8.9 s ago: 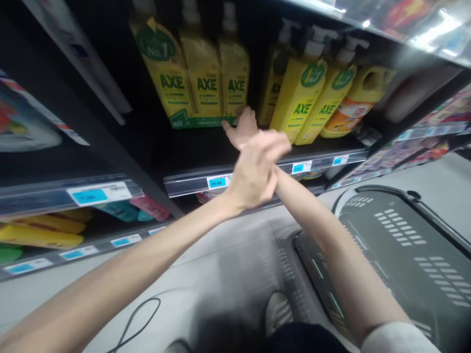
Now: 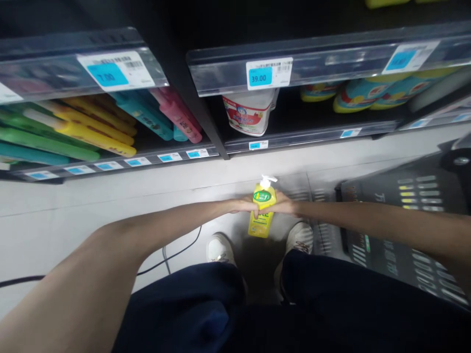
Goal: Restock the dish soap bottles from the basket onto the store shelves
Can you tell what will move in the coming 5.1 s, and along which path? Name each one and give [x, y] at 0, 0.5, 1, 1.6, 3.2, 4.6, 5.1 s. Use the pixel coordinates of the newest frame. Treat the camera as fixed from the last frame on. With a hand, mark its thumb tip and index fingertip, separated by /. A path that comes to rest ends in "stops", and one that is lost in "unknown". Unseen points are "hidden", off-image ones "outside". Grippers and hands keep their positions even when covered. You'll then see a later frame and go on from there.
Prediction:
yellow AXE dish soap pump bottle: [262, 209] [261, 221] [262, 215] [261, 217] [263, 217] stops
left hand: [258, 217]/[267, 209] [256, 227]/[266, 220] [256, 222]/[265, 216] [256, 223]/[265, 216] [261, 217]/[267, 217] stops

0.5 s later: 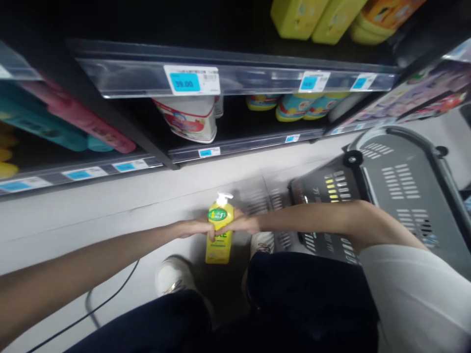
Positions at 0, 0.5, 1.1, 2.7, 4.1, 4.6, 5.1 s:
left hand: [214, 239]/[225, 229] [214, 233]/[224, 225] [214, 234]/[224, 224] [217, 228]/[225, 225] stops

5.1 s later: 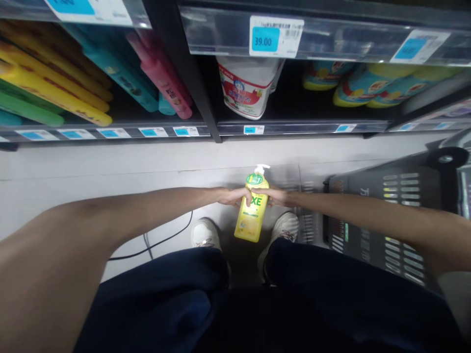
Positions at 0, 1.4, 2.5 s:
yellow AXE dish soap pump bottle: [252, 206] [203, 175] [196, 174]
left hand: [249, 205]/[256, 207] [205, 176]/[201, 167] [310, 252]/[313, 223]
right hand: [251, 191]/[251, 196] [199, 172]/[194, 158] [173, 145]/[181, 162]

